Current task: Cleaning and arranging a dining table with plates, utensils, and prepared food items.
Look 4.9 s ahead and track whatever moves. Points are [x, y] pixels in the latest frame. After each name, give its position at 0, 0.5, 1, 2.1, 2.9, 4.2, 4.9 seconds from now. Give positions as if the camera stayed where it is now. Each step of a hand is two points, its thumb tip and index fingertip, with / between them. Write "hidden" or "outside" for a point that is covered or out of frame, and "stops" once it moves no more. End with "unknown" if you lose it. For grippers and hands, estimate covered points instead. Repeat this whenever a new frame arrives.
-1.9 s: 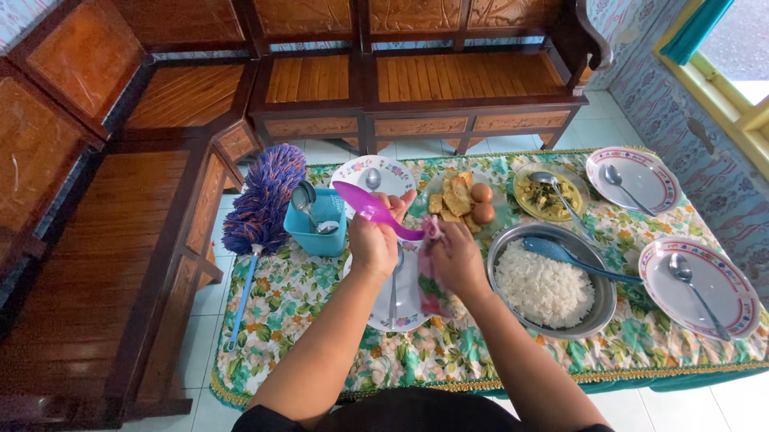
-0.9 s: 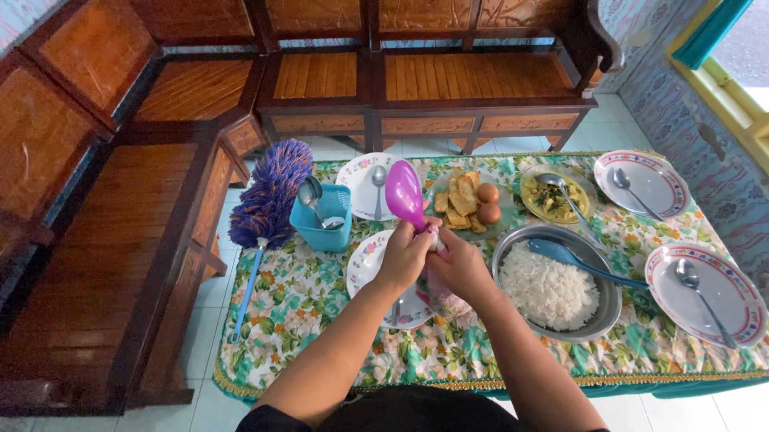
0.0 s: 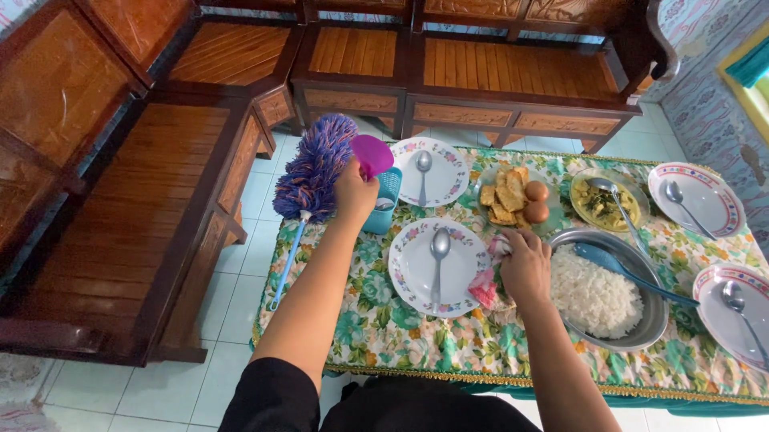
purple plastic ladle: [371, 157] [388, 184] stops
pink patterned cloth: [488, 276] [491, 273] [484, 271] [491, 277] hidden [459, 338] [504, 339]
white floral plate with spoon: [439, 266] [439, 266] [439, 266] [412, 279] [432, 270] [439, 255] [454, 254]
left hand: [374, 176]/[369, 163] [374, 181]/[365, 163] [404, 267]/[412, 252] [370, 276]/[377, 274] [383, 274]/[393, 271] [390, 264]/[400, 258] [412, 262]/[419, 261]
right hand: [511, 258]/[504, 231] [514, 259]/[523, 233] [496, 266]/[495, 243] [483, 289]/[504, 271] [463, 264]/[472, 240] [440, 305]/[440, 283] [504, 323]/[498, 293]

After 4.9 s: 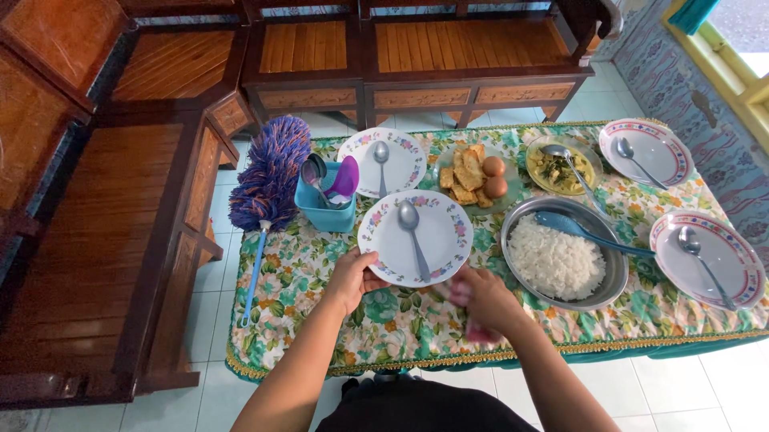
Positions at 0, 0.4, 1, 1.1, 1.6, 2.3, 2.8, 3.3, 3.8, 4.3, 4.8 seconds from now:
pink patterned cloth: [472, 312] [487, 328] [469, 283] [435, 263] [303, 274] [250, 297] [246, 257] [240, 198] [248, 199] [227, 251] [236, 284]
white floral plate with spoon: [415, 238] [424, 249] [421, 251] [418, 253] [419, 247] stops
purple yarn duster with blue handle: [269, 190] [269, 190] [269, 190] [269, 190] [267, 187] [265, 182] [246, 163] [251, 136] [253, 135] [264, 162] [269, 173]
left hand: [373, 251]/[381, 249] [387, 261]/[394, 258] [383, 264]/[386, 260] [376, 263]/[379, 258] [257, 256]/[241, 236] [243, 254]/[237, 234] [223, 235]/[219, 217] [211, 209]/[211, 191] [201, 201]/[205, 183] [218, 222]/[223, 206] [229, 248]/[231, 221]
right hand: [470, 297]/[462, 269] [500, 331]/[472, 315] [472, 291]/[448, 268] [439, 275]/[423, 247] [313, 292]/[307, 259] [261, 297]/[263, 273] [261, 276]/[258, 251] [259, 212]/[251, 188] [259, 189]/[268, 168] [238, 263]/[241, 236] [244, 297]/[256, 279]

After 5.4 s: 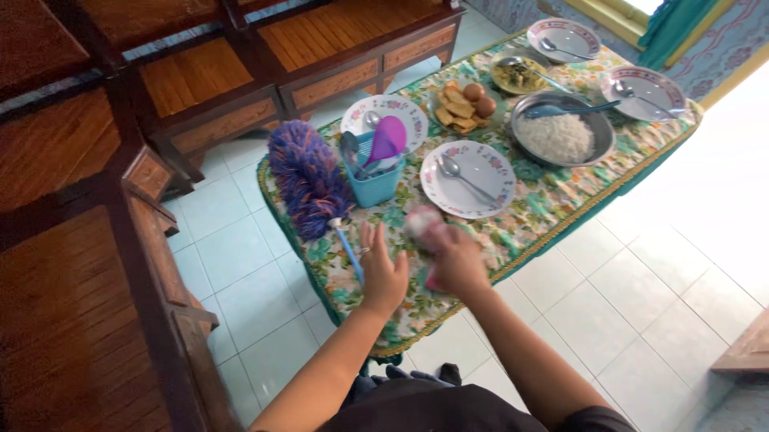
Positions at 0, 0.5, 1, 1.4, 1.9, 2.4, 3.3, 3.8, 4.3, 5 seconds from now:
pink patterned cloth: [427, 236] [514, 237] [540, 217] [527, 202] [530, 189] [536, 185] [557, 196] stops
glass plate of fried tofu and eggs: [464, 107] [464, 107] [464, 107] [464, 107] [464, 107] [464, 107] [464, 107] [464, 107] [483, 109] [486, 98]
left hand: [400, 252]/[379, 221] [454, 247]/[430, 225] [460, 250]/[437, 227] [482, 234]/[451, 212] [486, 224]/[451, 202] [472, 201]/[447, 187] [473, 177]/[459, 169] [513, 111]/[496, 121] [517, 99]/[501, 119] [501, 102]/[485, 123]
right hand: [439, 255]/[435, 230] [538, 251]/[524, 238] [578, 230]/[562, 209] [557, 206]/[542, 189] [556, 189]/[543, 174] [580, 178]/[563, 165] [567, 132]/[551, 118] [547, 72]/[534, 71] [529, 73]/[515, 79] [528, 66]/[517, 73]

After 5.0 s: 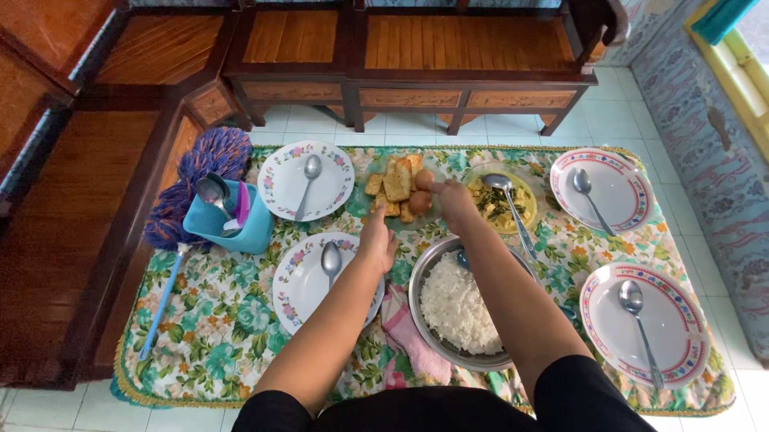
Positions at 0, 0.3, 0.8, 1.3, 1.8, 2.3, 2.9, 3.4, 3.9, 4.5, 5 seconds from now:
white floral plate with spoon: [322, 283] [322, 283] [322, 283] [322, 283] [322, 283] [322, 283] [322, 283] [338, 279] [329, 295] stops
glass dish of yellow curry with spoon: [500, 200] [500, 200] [496, 187] [489, 182] [486, 175] [504, 183] stops
left hand: [381, 205]/[378, 215] [404, 214]/[395, 226] [479, 186]/[453, 184] [487, 179]/[471, 186] [480, 178]/[464, 184] [461, 185]/[440, 183] [322, 219]/[306, 211] [291, 263]/[290, 245] [256, 260]/[225, 248] [242, 242]/[209, 233] [233, 236]/[197, 230]
right hand: [433, 182]/[440, 181] [472, 178]/[481, 165] [534, 212]/[532, 194] [531, 185]/[530, 184] [555, 195]/[538, 195] [571, 208]/[559, 201] [516, 217]/[517, 205] [373, 257]/[369, 235] [340, 241]/[349, 228] [328, 208]/[323, 215] [326, 219]/[324, 222]

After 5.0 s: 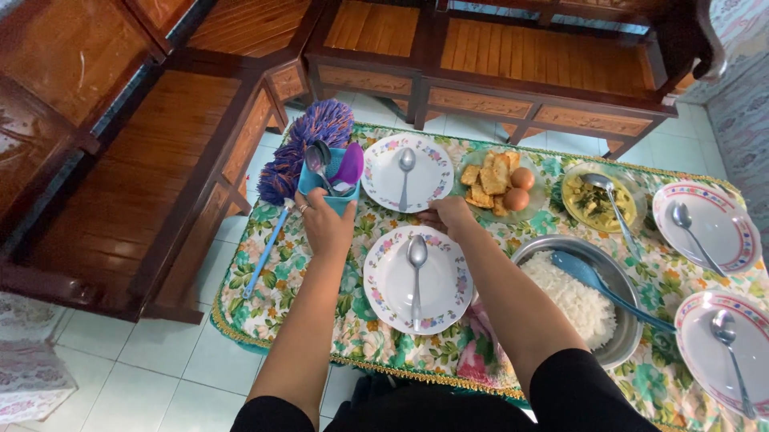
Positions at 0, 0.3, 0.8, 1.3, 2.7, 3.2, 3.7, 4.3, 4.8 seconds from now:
pink patterned cloth: [482, 344] [482, 344] [482, 344] [482, 344] [482, 344] [482, 344] [482, 344] [482, 344] [471, 311]
left hand: [352, 202]/[322, 190] [354, 209]/[314, 180] [516, 255]/[494, 201] [585, 264]/[559, 225] [594, 255]/[569, 228] [591, 251]/[558, 226] [563, 255]/[527, 251] [536, 244]/[507, 222] [389, 235]/[375, 221]
right hand: [430, 202]/[427, 205] [433, 204]/[431, 210] [589, 248]/[588, 223] outside outside/[755, 259] outside [671, 279]/[660, 267] [650, 273]/[648, 250] [482, 325]/[476, 288]

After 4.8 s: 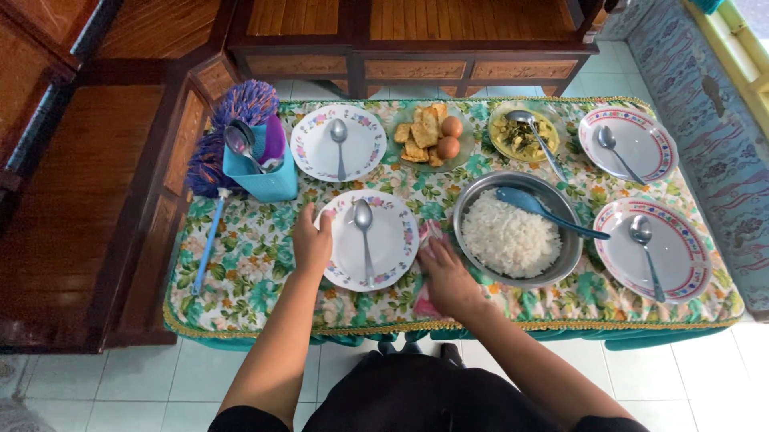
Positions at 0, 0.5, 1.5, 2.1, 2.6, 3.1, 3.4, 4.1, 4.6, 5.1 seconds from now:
pink patterned cloth: [429, 270] [431, 268] [434, 241] [435, 246] [431, 266] [423, 241] [422, 234] [355, 314] [268, 289] [274, 277]
white floral plate with spoon: [365, 239] [368, 238] [373, 237] [367, 234] [363, 235] [359, 231] [363, 231] [352, 228] stops
left hand: [329, 212]/[313, 201] [322, 218]/[327, 210] [324, 215]/[328, 209] [320, 211]/[325, 208] [322, 214]/[321, 217] [319, 213]/[322, 217] [324, 212]/[329, 217] [293, 222]/[296, 217] [245, 225]/[250, 215] [274, 211]/[278, 203]
right hand: [430, 278]/[420, 245] [428, 270]/[419, 244] [418, 224]/[420, 220] [411, 235]/[410, 223] [416, 246]/[420, 241] [416, 249]/[418, 224] [419, 247]/[420, 223] [347, 303]/[374, 295] [250, 286]/[265, 267] [351, 195]/[357, 178]

